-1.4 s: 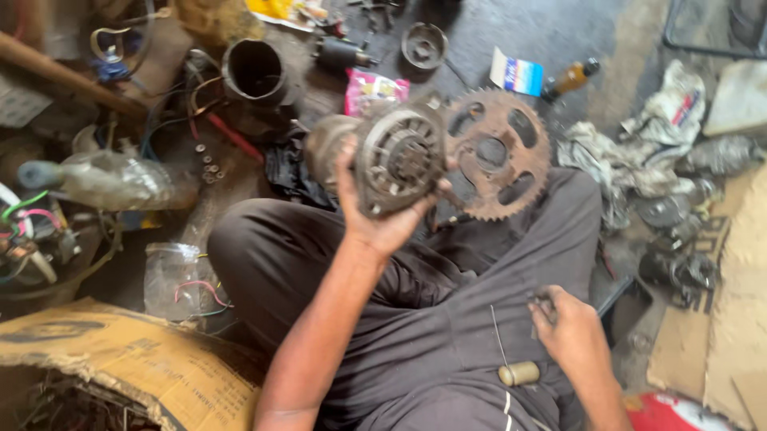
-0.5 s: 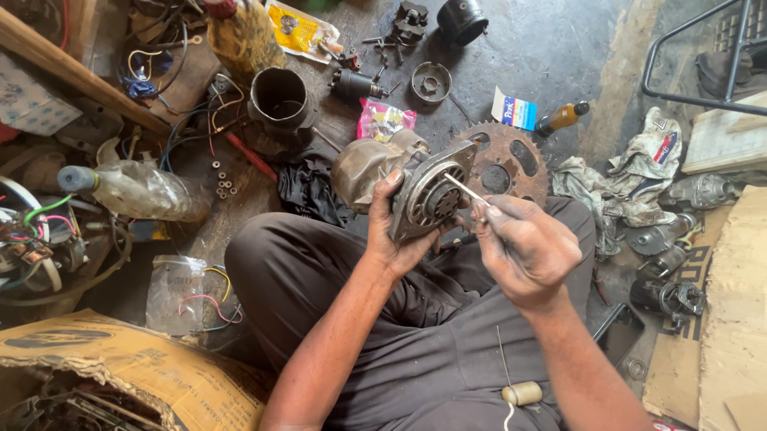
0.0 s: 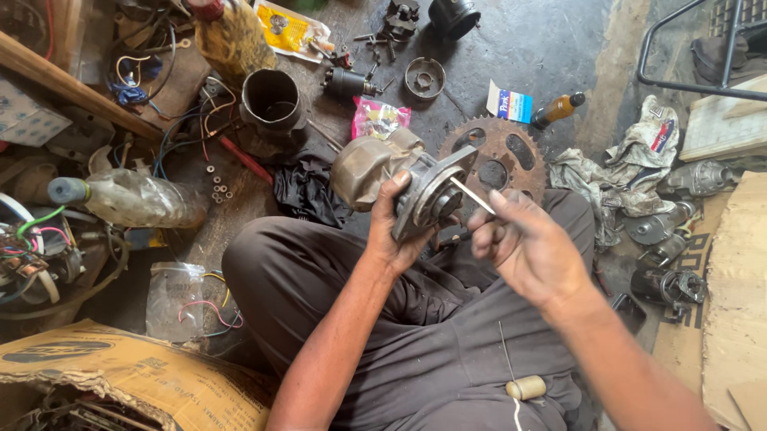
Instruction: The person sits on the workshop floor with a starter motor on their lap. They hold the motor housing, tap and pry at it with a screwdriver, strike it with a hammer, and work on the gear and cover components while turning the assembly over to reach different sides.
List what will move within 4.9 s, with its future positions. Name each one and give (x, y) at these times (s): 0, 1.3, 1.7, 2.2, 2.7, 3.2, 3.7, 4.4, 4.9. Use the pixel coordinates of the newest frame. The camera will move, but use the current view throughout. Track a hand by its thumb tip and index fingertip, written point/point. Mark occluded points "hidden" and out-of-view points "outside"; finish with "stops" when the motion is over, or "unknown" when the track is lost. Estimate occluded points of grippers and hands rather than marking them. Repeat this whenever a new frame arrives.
metal starter motor housing: (399, 182) (393, 179) (393, 177) (396, 179) (399, 178) (402, 191) (402, 185) (417, 185) (419, 188)
silver L-shaped hex key: (473, 196) (478, 203) (478, 210) (477, 241) (510, 301) (514, 269) (483, 257) (495, 239) (498, 243)
left hand: (398, 176)/(432, 175) (407, 179)/(424, 176) (408, 181)/(424, 179) (409, 189)/(430, 184) (402, 208)/(434, 183) (424, 242)/(433, 161) (391, 203)/(442, 174) (413, 207)/(427, 183) (400, 192)/(421, 179)
right hand: (487, 204)/(496, 208) (482, 218)/(507, 217) (491, 224)/(495, 226) (483, 222)/(473, 238) (509, 265)/(516, 265) (523, 270)/(506, 250) (479, 259)/(489, 244) (479, 231)/(495, 221) (478, 235)/(491, 222)

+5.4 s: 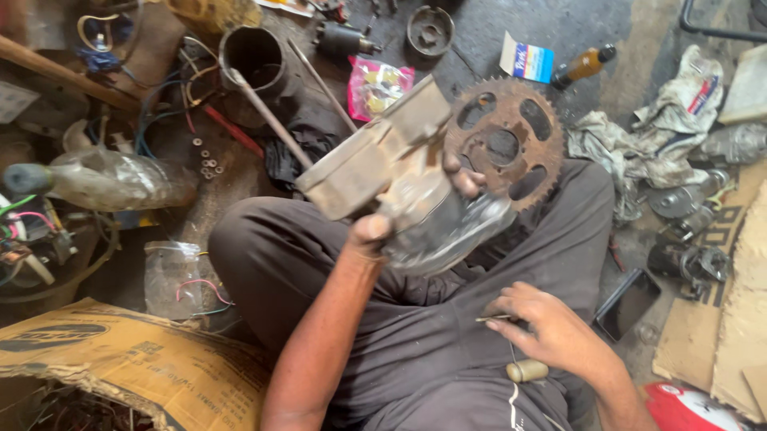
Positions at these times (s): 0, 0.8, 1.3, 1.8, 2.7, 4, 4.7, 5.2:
metal starter motor housing: (401, 180) (390, 163) (431, 193) (444, 187) (451, 174) (430, 152) stops
left hand: (390, 218)/(448, 161) (370, 193)/(410, 160) (410, 218)/(433, 167) (421, 212)/(445, 166) (441, 197)/(446, 163) (425, 182)/(447, 163) (439, 186)/(447, 160) (427, 188)/(438, 158)
right hand: (492, 331)/(490, 314) (569, 327)/(580, 302) (572, 321)/(585, 308) (552, 301)/(553, 291) (593, 282)/(603, 264) (471, 213)/(507, 201) (487, 200)/(471, 205) (503, 210)/(482, 228)

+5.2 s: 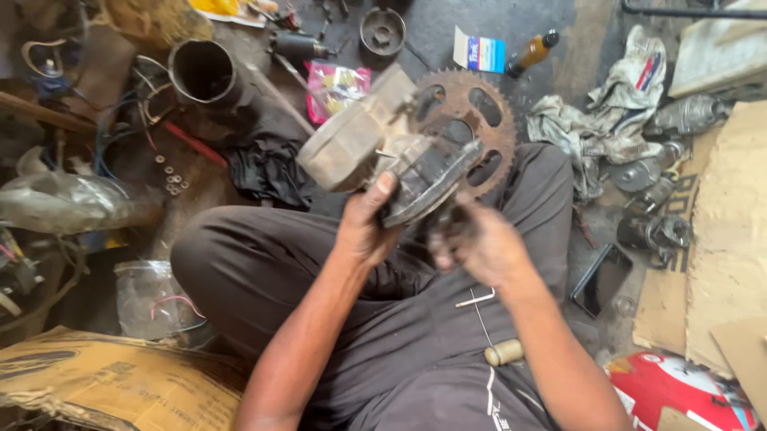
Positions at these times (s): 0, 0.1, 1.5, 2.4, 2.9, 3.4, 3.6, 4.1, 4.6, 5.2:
metal starter motor housing: (388, 150) (375, 146) (356, 137) (362, 140) (356, 140) (353, 136) (351, 135) (361, 135) (361, 140) (361, 148)
silver L-shaped hex key: (477, 299) (477, 299) (427, 176) (432, 183) (431, 166) (422, 159) (422, 161) (432, 172) (442, 205) hidden
left hand: (384, 180)/(396, 151) (377, 175)/(391, 150) (352, 155)/(377, 145) (364, 157)/(384, 145) (360, 150)/(376, 137) (355, 146)/(369, 132) (358, 147)/(374, 135) (369, 152)/(385, 142) (369, 185)/(389, 127) (370, 192)/(377, 143)
right hand: (465, 197)/(447, 217) (520, 200)/(510, 207) (437, 194)/(448, 196) (445, 206)/(449, 192) (454, 192)/(449, 164) (434, 179)/(433, 164) (436, 174)/(438, 165) (444, 186)/(452, 181) (456, 203)/(448, 217) (483, 218)/(489, 216)

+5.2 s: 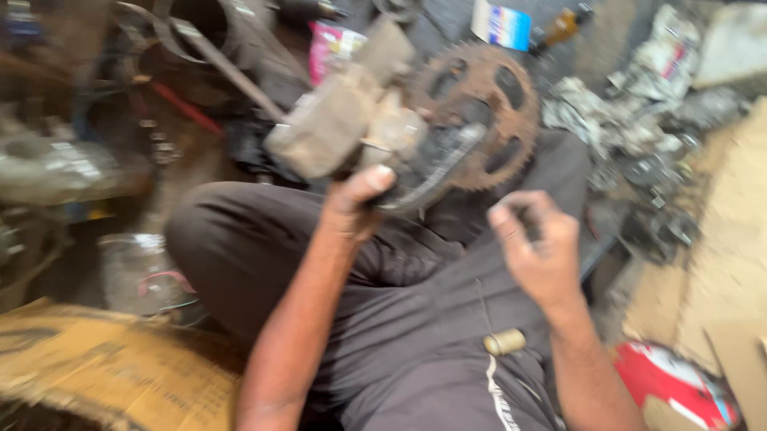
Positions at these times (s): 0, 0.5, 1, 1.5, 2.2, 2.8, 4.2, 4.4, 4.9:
metal starter motor housing: (374, 126) (355, 122) (375, 123) (395, 139) (390, 134) (420, 131) (324, 102) (326, 98) (334, 104)
dark metal pliers: hidden hidden (602, 257) (510, 196) (556, 170) (542, 192) hidden hidden hidden
left hand: (383, 176)/(390, 120) (359, 161)/(397, 115) (377, 168)/(402, 121) (382, 179)/(429, 126) (381, 165)/(413, 116) (403, 147)/(421, 128) (274, 108)/(317, 79) (276, 105)/(320, 77) (294, 105)/(337, 77)
right hand: (498, 209)/(504, 207) (552, 314)/(559, 294) (582, 303)/(585, 280) (514, 246)/(509, 218) (522, 249)/(513, 214) (525, 254)/(511, 209) (383, 184)/(380, 178) (374, 191)/(349, 154) (427, 170)/(452, 127)

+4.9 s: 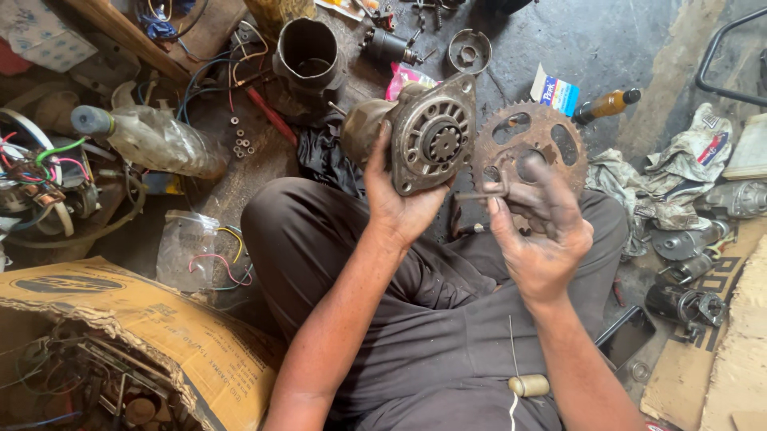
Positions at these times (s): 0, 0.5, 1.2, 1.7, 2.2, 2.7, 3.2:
silver L-shaped hex key: (479, 195) (461, 178) (473, 196) (467, 191) (472, 198) (464, 196) (465, 197)
left hand: (381, 128)/(421, 112) (381, 129)/(421, 113) (404, 135)/(425, 124) stops
right hand: (494, 202)/(527, 168) (477, 196)/(480, 183) (497, 190)/(484, 211) (485, 201)/(484, 233) (490, 193)/(488, 205) (473, 209)/(468, 234) (488, 193)/(477, 215)

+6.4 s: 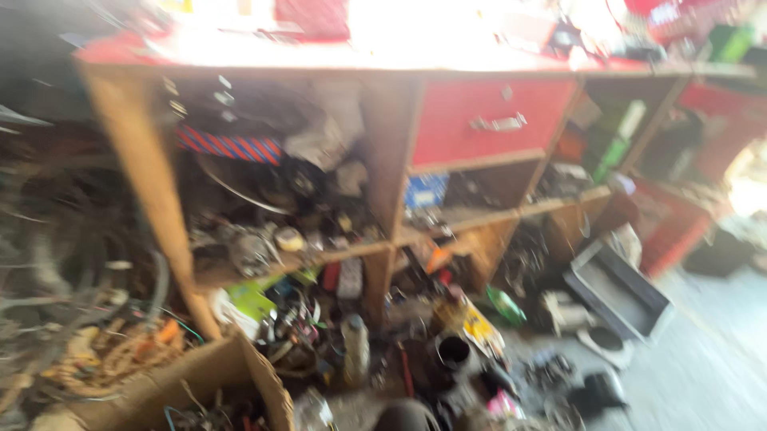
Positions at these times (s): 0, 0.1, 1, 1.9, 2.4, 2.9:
left hand: (487, 366)/(511, 368) (495, 407)/(523, 410) outside outside outside outside

